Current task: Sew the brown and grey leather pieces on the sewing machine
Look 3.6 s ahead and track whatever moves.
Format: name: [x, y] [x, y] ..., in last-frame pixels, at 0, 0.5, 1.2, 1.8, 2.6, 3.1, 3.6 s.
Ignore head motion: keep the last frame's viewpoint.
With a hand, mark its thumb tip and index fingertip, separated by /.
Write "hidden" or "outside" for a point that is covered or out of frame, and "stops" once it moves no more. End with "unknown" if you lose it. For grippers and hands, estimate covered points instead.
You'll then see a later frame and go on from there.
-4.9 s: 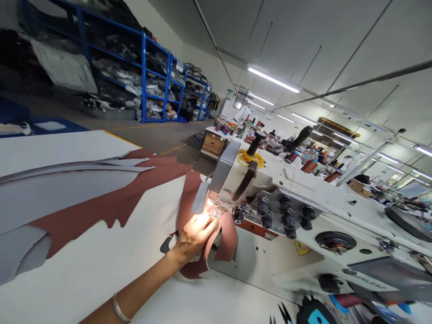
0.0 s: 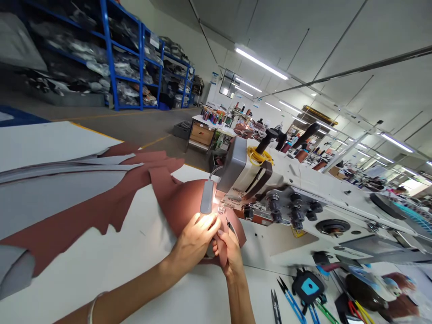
small black thread snips: [232, 229] [231, 229] [233, 227] [236, 227] [238, 223] [239, 228] hidden
left hand: [209, 229]/[219, 221] [208, 230]/[219, 220] [212, 228]/[222, 219] [216, 224]/[223, 217] [213, 226]/[222, 218] [206, 226]/[220, 218] [212, 218]/[217, 213]
right hand: [218, 229]/[215, 223] [217, 229]/[214, 223] [222, 227]/[220, 235] [225, 226]/[232, 240] [231, 230]/[238, 241] [229, 226]/[225, 233] [231, 219]/[233, 233]

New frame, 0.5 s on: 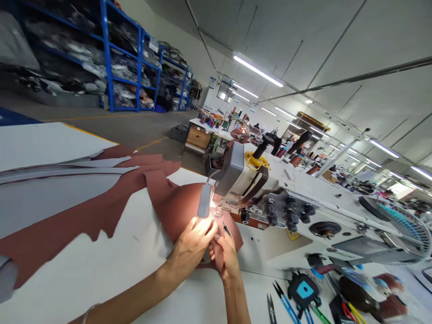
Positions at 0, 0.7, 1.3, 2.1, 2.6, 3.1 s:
small black thread snips: [227, 232] [230, 230] [233, 230] [235, 227] [236, 232] hidden
left hand: [205, 234]/[216, 223] [209, 232]/[218, 223] [212, 228]/[220, 220] [210, 230]/[219, 221] [203, 230]/[217, 222] [209, 222]/[214, 217]
right hand: [214, 233]/[211, 226] [218, 231]/[217, 239] [221, 230]/[228, 244] [227, 234]/[235, 244] [226, 229]/[222, 237] [228, 223]/[229, 237]

